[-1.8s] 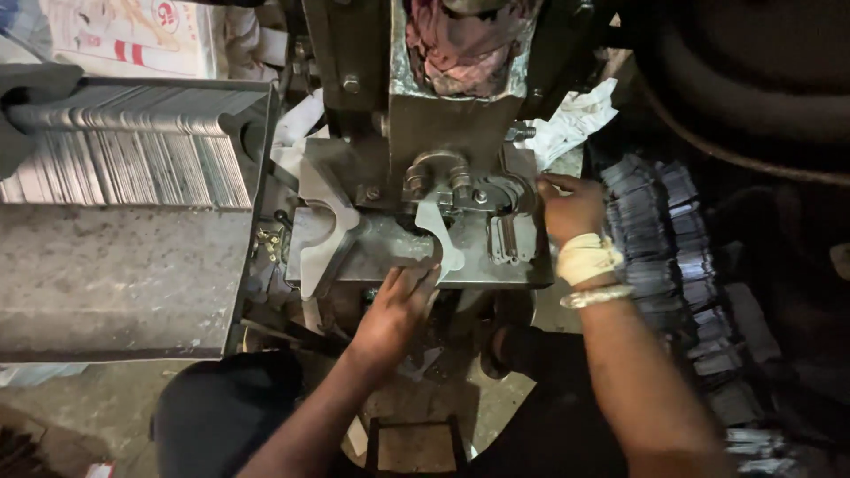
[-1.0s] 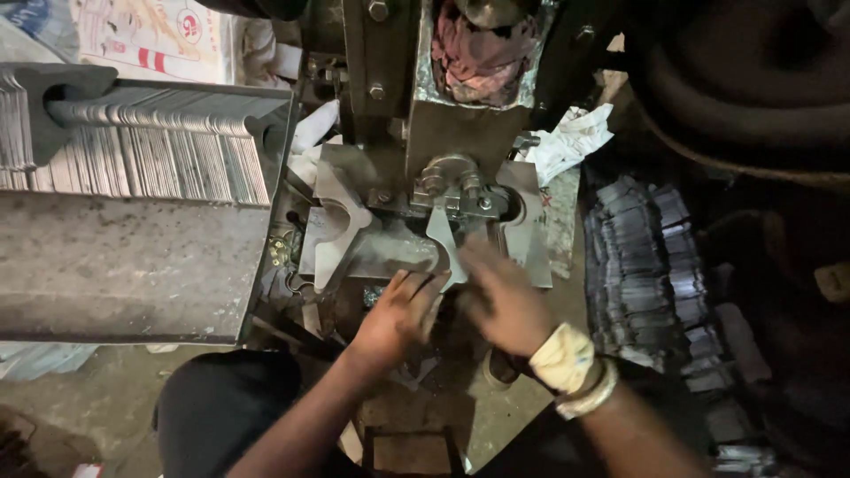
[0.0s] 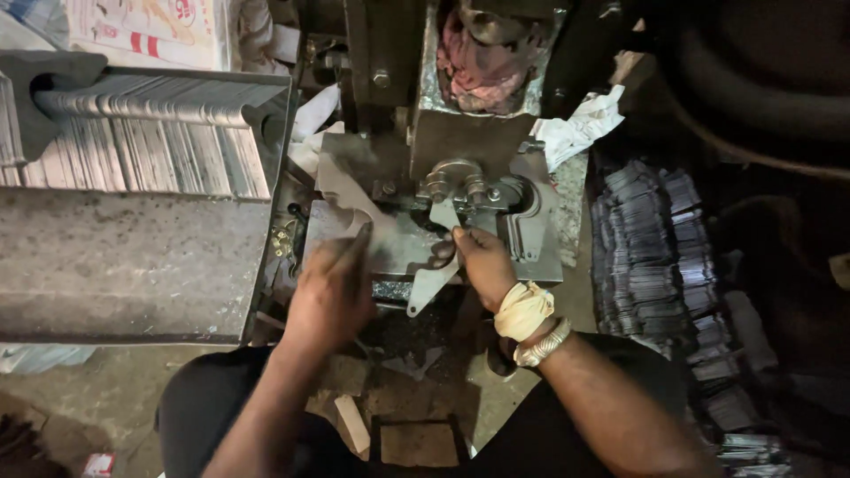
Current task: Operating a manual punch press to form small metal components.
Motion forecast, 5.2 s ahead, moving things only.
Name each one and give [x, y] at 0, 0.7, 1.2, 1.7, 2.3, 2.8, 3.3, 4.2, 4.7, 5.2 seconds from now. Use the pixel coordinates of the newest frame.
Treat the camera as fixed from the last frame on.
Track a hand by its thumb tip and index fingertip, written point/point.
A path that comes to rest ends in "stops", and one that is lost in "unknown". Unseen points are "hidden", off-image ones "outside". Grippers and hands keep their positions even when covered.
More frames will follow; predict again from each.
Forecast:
flat notched metal plate: [458, 248] [553, 215] [548, 212] [542, 210] [542, 210] [542, 210] hidden hidden hidden hidden
flat notched metal plate: [368, 215] [466, 247] [467, 248] [434, 293] [463, 249] [464, 252] [562, 209] [536, 208] stops
flat notched metal plate: hidden [362, 213] [362, 213] [362, 213] [362, 213] [450, 250] [466, 245] [463, 253] [462, 270] [437, 295]
left hand: [363, 266]/[361, 233] [451, 297]/[453, 267] [449, 296]/[454, 266] [416, 305]/[423, 270] [352, 263]/[344, 228] [412, 305]/[419, 276] [453, 292]/[455, 263] [448, 306]/[452, 277] [354, 267]/[335, 229] [354, 274]/[344, 233]
right hand: [456, 230]/[447, 244] [561, 194]/[565, 192] [536, 228]/[534, 218] [465, 297]/[457, 281] [459, 233]/[450, 242] [467, 243]/[463, 246] [579, 190]/[577, 187] [505, 271]/[524, 234] [460, 257]/[446, 261] [437, 286]/[426, 293]

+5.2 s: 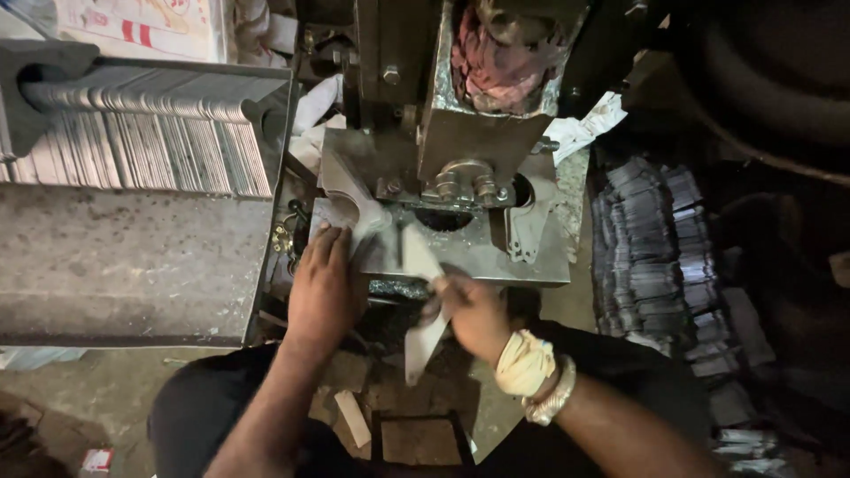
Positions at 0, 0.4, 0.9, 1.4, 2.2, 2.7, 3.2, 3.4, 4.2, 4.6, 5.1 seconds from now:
flat notched metal plate: [440, 293] [463, 261] [464, 256] [535, 267] [539, 207] [539, 207] [539, 207] [539, 207] hidden hidden hidden
flat notched metal plate: [367, 215] [367, 215] [367, 215] [467, 251] [471, 252] [451, 278] [462, 249] [460, 249] [557, 220] [541, 208] [541, 208]
flat notched metal plate: hidden hidden hidden [365, 215] [365, 215] [365, 215] [365, 215] [365, 215] [468, 253] [469, 250] [458, 260]
left hand: [355, 272]/[345, 230] [355, 265]/[347, 233] [355, 268]/[351, 230] [442, 304]/[448, 270] [449, 305]/[457, 272] [387, 287]/[383, 251] [355, 259]/[345, 228] [351, 259]/[346, 227] [449, 304]/[455, 273] [445, 296]/[454, 264] [436, 312]/[441, 283]
right hand: [439, 285]/[428, 292] [462, 245]/[449, 255] [462, 235]/[453, 248] [541, 258]/[535, 255] [510, 254]/[508, 237] [455, 290]/[449, 289] [457, 225]/[447, 240] [456, 225]/[444, 240] [569, 197]/[569, 197] [550, 195]/[559, 181] [463, 297]/[447, 267]

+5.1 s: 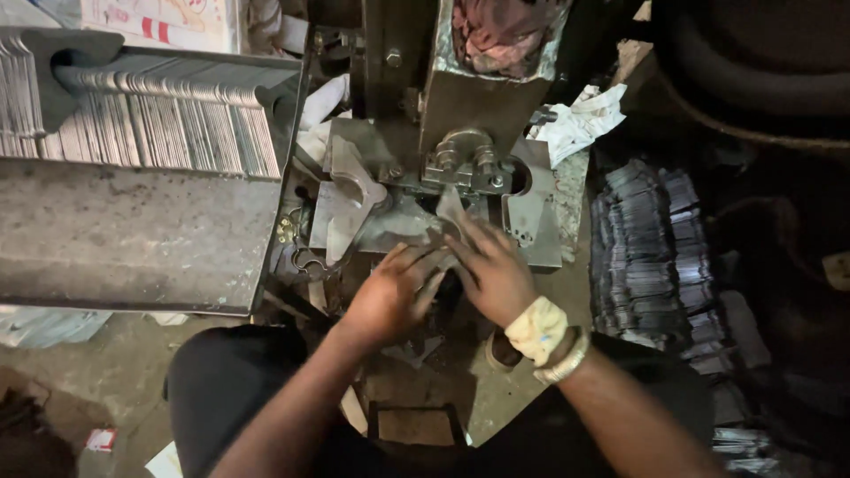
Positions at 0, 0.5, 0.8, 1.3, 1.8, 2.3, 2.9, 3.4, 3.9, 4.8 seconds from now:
flat notched metal plate: [458, 232] [465, 230] [466, 230] [468, 237] [564, 206] [538, 182] [538, 182] [538, 182] [538, 182] hidden
flat notched metal plate: [369, 194] [369, 194] [369, 194] [410, 208] [467, 227] [464, 221] [462, 263] [466, 231] [471, 248] [541, 186]
flat notched metal plate: hidden hidden hidden [369, 188] [369, 188] [369, 188] [369, 188] [369, 188] [458, 230] [463, 221]
left hand: [436, 283]/[441, 255] [360, 239]/[352, 205] [359, 235]/[356, 202] [377, 247]/[382, 221] [453, 266]/[455, 240] [451, 265]/[452, 238] [384, 240]/[376, 204] [360, 236]/[353, 205] [434, 279]/[440, 253] [450, 269]/[449, 242]
right hand: [462, 271]/[447, 241] [466, 213]/[456, 223] [464, 211]/[454, 223] [474, 227]/[471, 234] [568, 188]/[569, 189] [540, 171]/[549, 163] [461, 260]/[453, 256] [465, 212]/[452, 222] [485, 230]/[481, 231] [507, 208]/[508, 195]

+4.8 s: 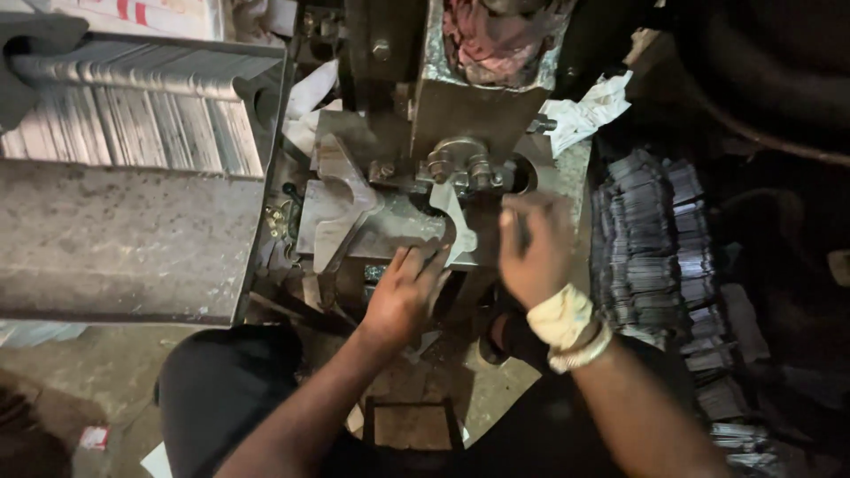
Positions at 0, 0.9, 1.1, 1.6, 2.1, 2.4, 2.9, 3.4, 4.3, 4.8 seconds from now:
flat notched metal plate: [460, 230] [462, 242] [461, 236] [455, 236] [577, 220] [550, 188] [551, 191] [551, 191] [551, 191] hidden
flat notched metal plate: [361, 199] [361, 199] [361, 199] [429, 232] [464, 232] [468, 231] [461, 230] [465, 254] [461, 244] [566, 196]
flat notched metal plate: hidden hidden hidden [364, 199] [364, 199] [364, 199] [364, 199] [364, 199] [448, 234] [466, 231]
left hand: [445, 279]/[445, 250] [350, 247]/[339, 218] [346, 249]/[343, 218] [393, 279]/[400, 255] [446, 281]/[455, 249] [445, 288]/[457, 253] [445, 288]/[449, 260] [347, 241]/[336, 207] [420, 299]/[429, 268] [445, 287]/[457, 249]
right hand: [507, 216]/[509, 202] [460, 225]/[448, 233] [458, 219]/[446, 229] [460, 220]/[451, 224] [584, 209]/[583, 208] [550, 167]/[559, 160] [471, 279]/[458, 240] [469, 238]/[453, 246] [472, 236]/[472, 237] [579, 178]/[574, 176]

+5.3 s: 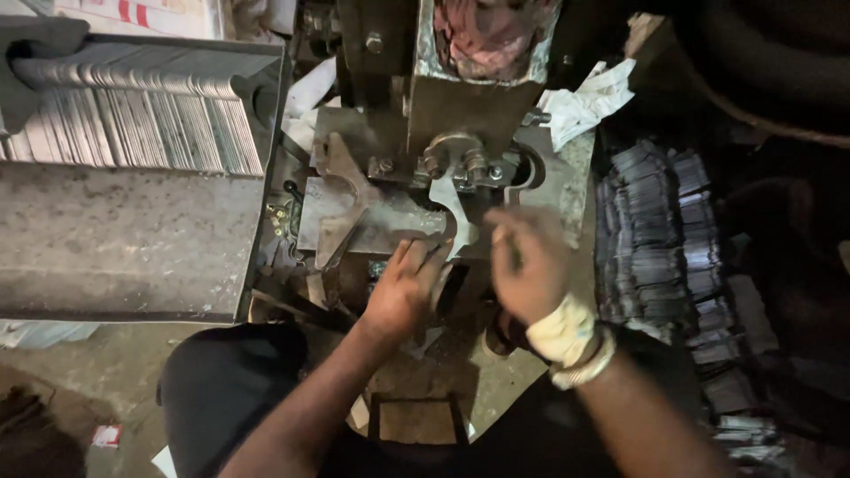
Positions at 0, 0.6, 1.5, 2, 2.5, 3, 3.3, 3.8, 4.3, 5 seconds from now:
flat notched metal plate: [460, 223] [455, 258] [453, 226] [570, 199] [554, 180] [554, 180] [554, 180] [554, 180] [554, 180] hidden
flat notched metal plate: [360, 194] [360, 194] [419, 226] [455, 223] [461, 224] [446, 230] [462, 252] [452, 225] [470, 248] [548, 179]
flat notched metal plate: hidden hidden [360, 194] [360, 194] [360, 194] [360, 194] [360, 194] [360, 194] [451, 229] [454, 221]
left hand: [444, 275]/[449, 249] [371, 254]/[370, 221] [385, 278]/[393, 248] [444, 270]/[446, 242] [439, 276]/[448, 240] [434, 289]/[434, 261] [360, 247]/[351, 216] [343, 241]/[336, 202] [422, 287]/[432, 256] [440, 275]/[446, 237]
right hand: [498, 233]/[491, 215] [456, 259]/[449, 262] [452, 206]/[443, 211] [579, 188]/[579, 184] [577, 155]/[581, 146] [448, 274]/[437, 242] [462, 240]/[451, 246] [448, 202]/[436, 214] [480, 230]/[482, 231] [579, 146]/[579, 148]

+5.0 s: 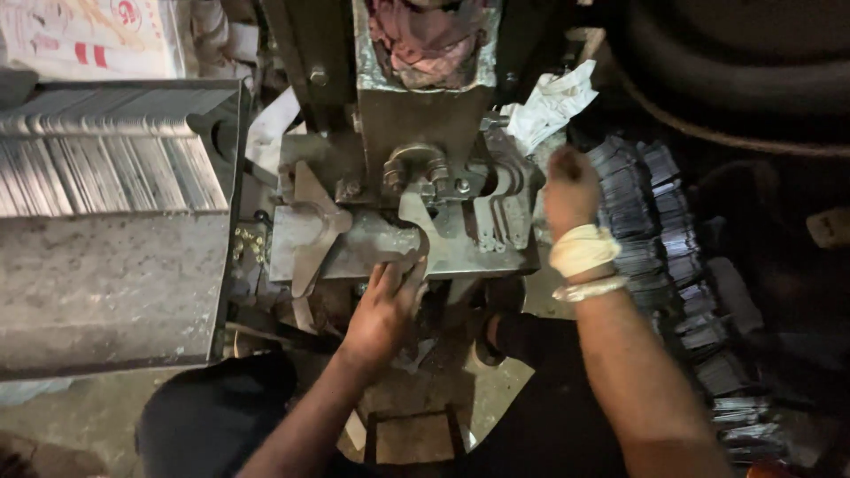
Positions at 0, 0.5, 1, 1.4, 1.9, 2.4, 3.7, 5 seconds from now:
flat notched metal plate: [430, 240] [434, 240] [422, 310] [432, 246] [432, 248] [460, 265] [523, 198] [523, 198]
flat notched metal plate: [332, 220] [332, 220] [332, 220] [332, 220] [332, 220] [426, 249] [425, 258] [449, 264]
flat notched metal plate: hidden hidden hidden hidden hidden [332, 223] [332, 223] [423, 253]
left hand: [417, 296]/[420, 258] [416, 303]/[422, 274] [374, 308]/[377, 272] [320, 271]/[313, 235] [319, 270]/[319, 231] [396, 306]/[410, 276] [398, 312]/[398, 278] [388, 302]/[395, 282]
right hand: [549, 159]/[550, 161] [552, 177]/[559, 163] [427, 313]/[416, 291] [428, 227]/[417, 235] [429, 229]/[417, 238] [468, 252]/[468, 250] [438, 298]/[418, 268] [456, 250]/[455, 251]

